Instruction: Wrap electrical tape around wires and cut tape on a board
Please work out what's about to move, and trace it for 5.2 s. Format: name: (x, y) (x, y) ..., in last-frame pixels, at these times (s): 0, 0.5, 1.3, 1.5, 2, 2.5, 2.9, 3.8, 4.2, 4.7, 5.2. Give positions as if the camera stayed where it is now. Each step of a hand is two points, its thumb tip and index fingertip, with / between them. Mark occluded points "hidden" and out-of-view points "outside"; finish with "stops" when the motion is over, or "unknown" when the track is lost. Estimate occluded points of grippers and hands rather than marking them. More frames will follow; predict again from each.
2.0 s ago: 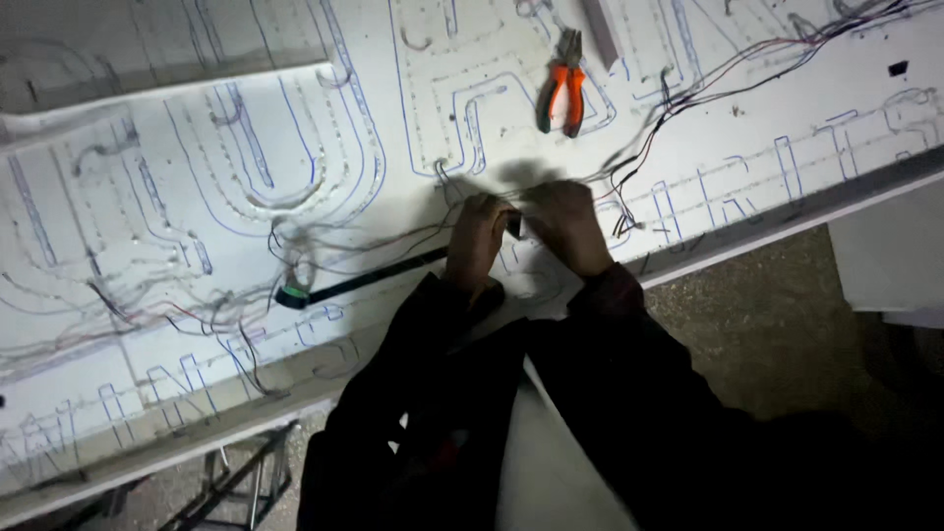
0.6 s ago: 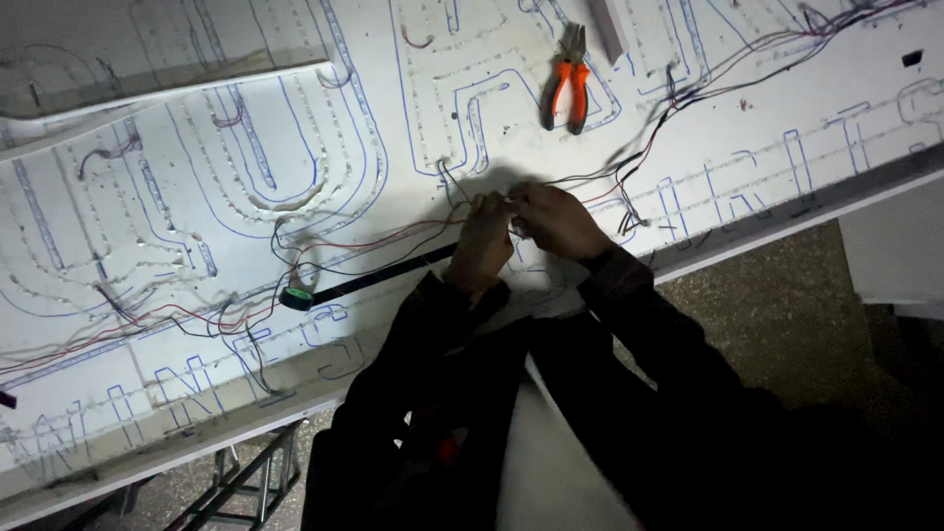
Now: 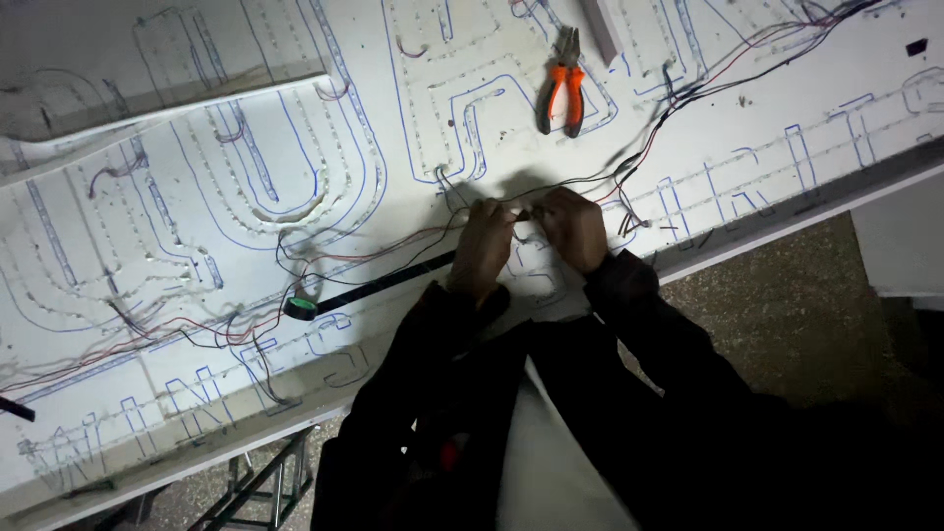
left hand: (512, 226)/(512, 218) (517, 222)/(523, 213) (503, 220)/(511, 217) (510, 218)/(517, 216) (517, 220)/(519, 210) (510, 226)/(516, 217) (508, 225)/(516, 218) (515, 224)/(524, 217) (512, 223)/(516, 223) (516, 224)/(526, 204) (528, 212)/(535, 209)
right hand: (532, 209)/(537, 210) (522, 193)/(529, 195) (519, 225)/(514, 216) (526, 219)/(524, 215) (520, 197)/(526, 194) (523, 212)/(524, 188) (526, 228)/(520, 219) (530, 201)/(533, 175) (525, 221)/(522, 205) (530, 194)/(540, 196) (541, 195)/(538, 191)

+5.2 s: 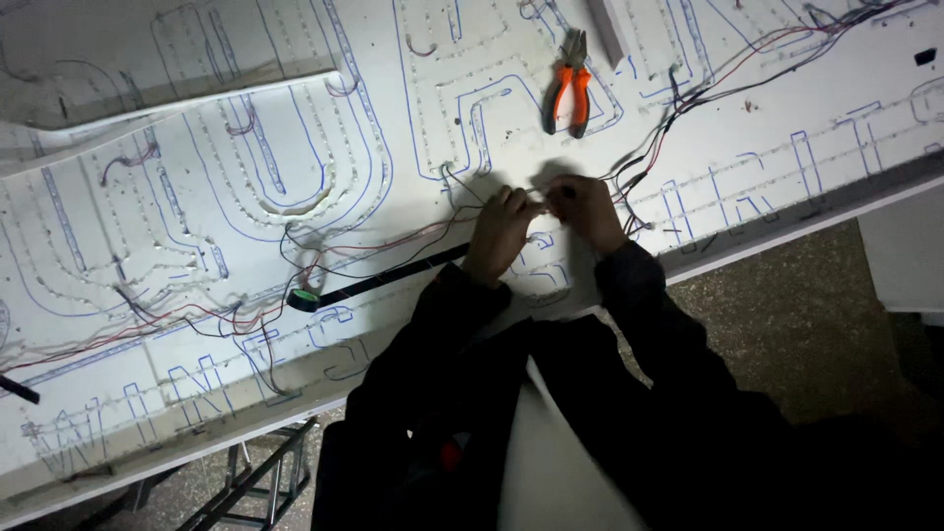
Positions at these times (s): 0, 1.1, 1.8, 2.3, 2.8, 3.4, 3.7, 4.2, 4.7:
black electrical tape piece: hidden hidden hidden hidden hidden hidden (452, 236) (499, 198) (517, 166)
red and black wires: (527, 202) (521, 205) (521, 206) (513, 206) stops
left hand: (534, 213)/(541, 211) (526, 220)/(521, 218) (525, 217)/(526, 214) (468, 189)/(468, 174) (478, 255)/(463, 251) (461, 248)/(456, 245) (445, 236)/(446, 231) (498, 213)/(497, 199) (503, 196)/(477, 199)
right hand: (547, 197)/(544, 193) (542, 213)/(536, 186) (536, 216)/(536, 208) (544, 222)/(539, 221) (552, 198)/(550, 186) (551, 195)/(549, 187) (541, 196)/(543, 177) (511, 205)/(512, 203) (517, 171)/(517, 157)

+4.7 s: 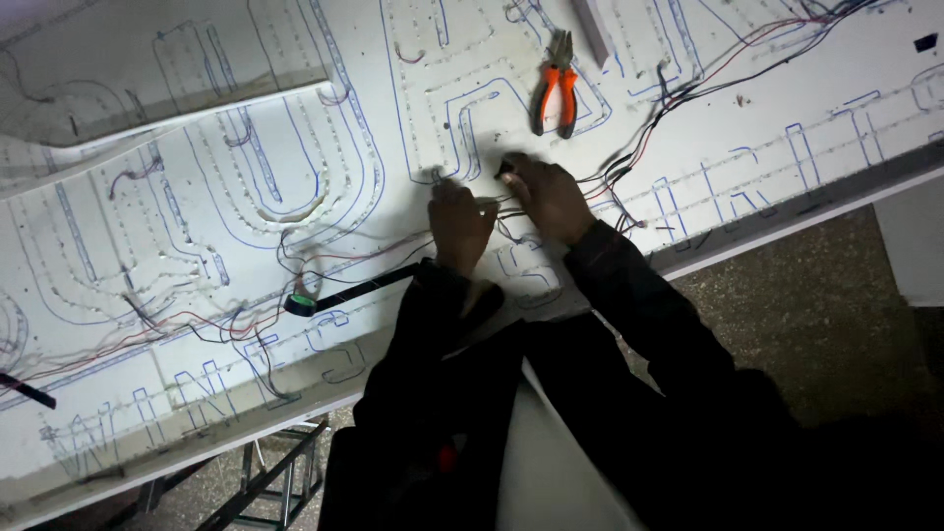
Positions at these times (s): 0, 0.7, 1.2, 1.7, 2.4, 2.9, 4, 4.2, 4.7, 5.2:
black electrical tape piece: (504, 168) (507, 140) (499, 194) (510, 199) (505, 220) (508, 222) (512, 215) (505, 212) (490, 209) (496, 192)
left hand: (494, 198)/(469, 202) (496, 219)/(481, 217) (476, 207)/(482, 217) (493, 236)/(489, 227) (494, 226)/(490, 233) (493, 222)/(484, 207) (500, 214)/(496, 207) stops
right hand: (504, 172)/(505, 159) (507, 146)/(508, 158) (503, 200)/(504, 192) (513, 218)/(515, 219) (499, 215)/(502, 223) (503, 217)/(496, 206) (527, 207)/(543, 210) (507, 203)/(498, 204) (498, 216)/(490, 208) (490, 199)/(502, 201)

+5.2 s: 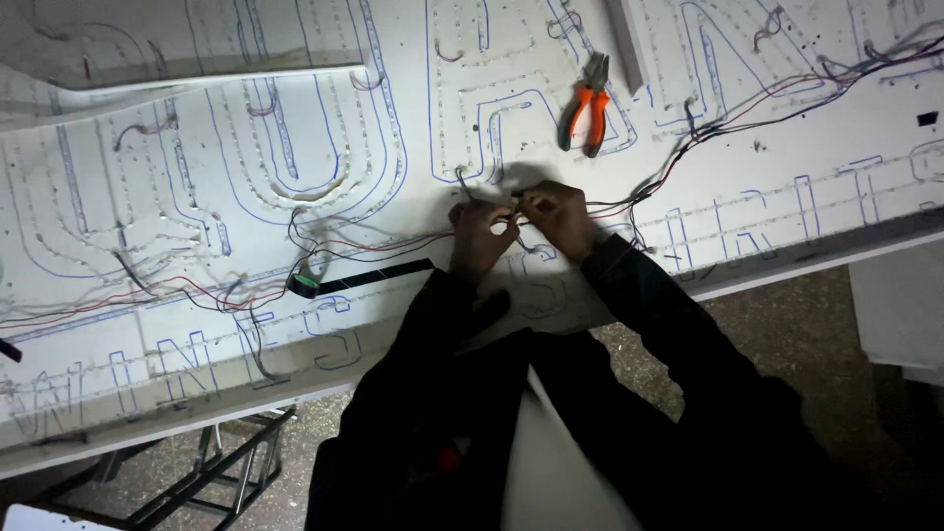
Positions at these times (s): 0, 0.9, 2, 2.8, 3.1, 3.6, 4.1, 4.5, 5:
right hand: (511, 204)/(522, 207) (515, 193)/(516, 203) (526, 234)/(515, 222) (524, 192)/(528, 193) (529, 185)/(535, 184) (530, 195)/(528, 200) (530, 200)/(528, 194) (519, 189)/(529, 194) (536, 207)/(533, 193)

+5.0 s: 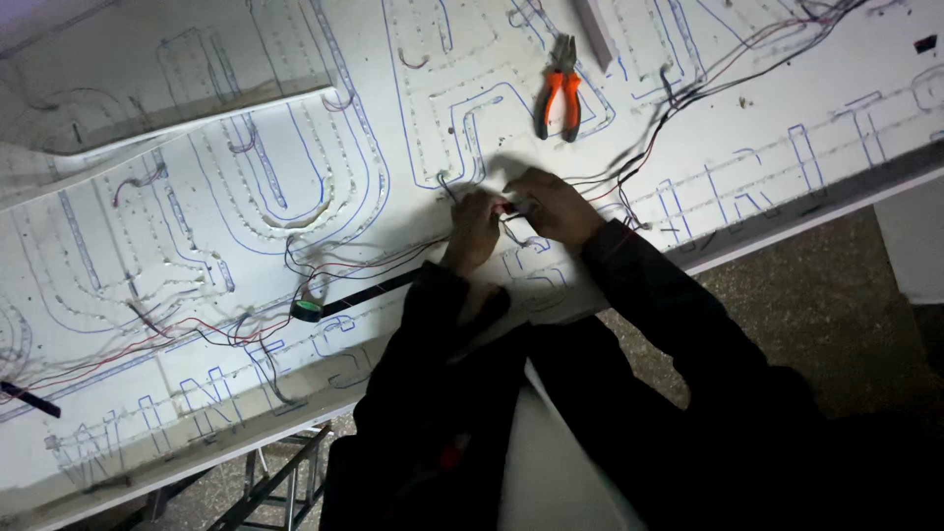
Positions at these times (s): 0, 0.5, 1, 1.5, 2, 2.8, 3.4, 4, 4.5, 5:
left hand: (499, 208)/(504, 198) (506, 202)/(505, 201) (507, 208)/(508, 206) (507, 203)/(507, 200) (502, 201)/(510, 198) (500, 206)/(499, 180) (423, 219)/(424, 209) (398, 276)/(398, 271) (416, 275)/(416, 289) (423, 267)/(417, 277)
right hand: (519, 201)/(514, 187) (509, 212)/(515, 202) (511, 191)/(520, 184) (526, 176)/(529, 171) (515, 199)/(521, 204) (515, 186)/(512, 183) (507, 209)/(506, 204) (492, 210)/(493, 206) (490, 221)/(484, 218) (492, 221)/(488, 219)

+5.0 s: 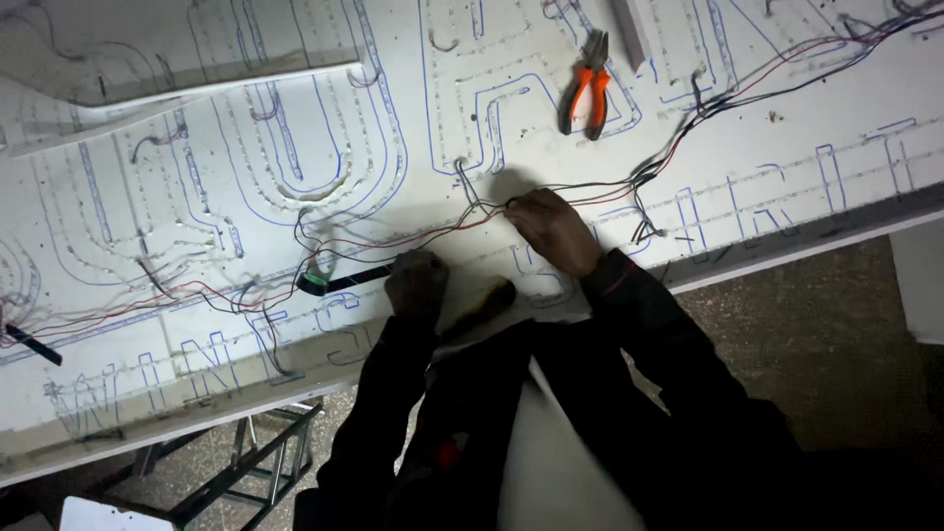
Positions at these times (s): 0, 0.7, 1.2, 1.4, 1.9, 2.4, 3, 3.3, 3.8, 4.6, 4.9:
black electrical tape piece: hidden hidden (428, 252) (489, 269) (484, 235) (516, 210) (494, 215) (508, 192) (521, 179) (486, 220) (496, 228)
left hand: (433, 255)/(426, 265) (436, 260)/(429, 260) (429, 261)/(432, 267) (499, 267)/(497, 262) (483, 244)/(484, 246) (491, 226)/(486, 215) (491, 215)/(490, 217) (493, 210)/(494, 210) (488, 210)/(490, 204) (480, 198)/(486, 198) (481, 200)/(488, 199)
right hand: (508, 215)/(504, 214) (504, 223)/(501, 218) (510, 227)/(506, 219) (483, 281)/(479, 245) (494, 249)/(496, 236) (507, 214)/(514, 205) (490, 214)/(493, 212) (502, 192)/(500, 199) (522, 176)/(515, 197) (476, 237)/(470, 224) (496, 229)/(495, 226)

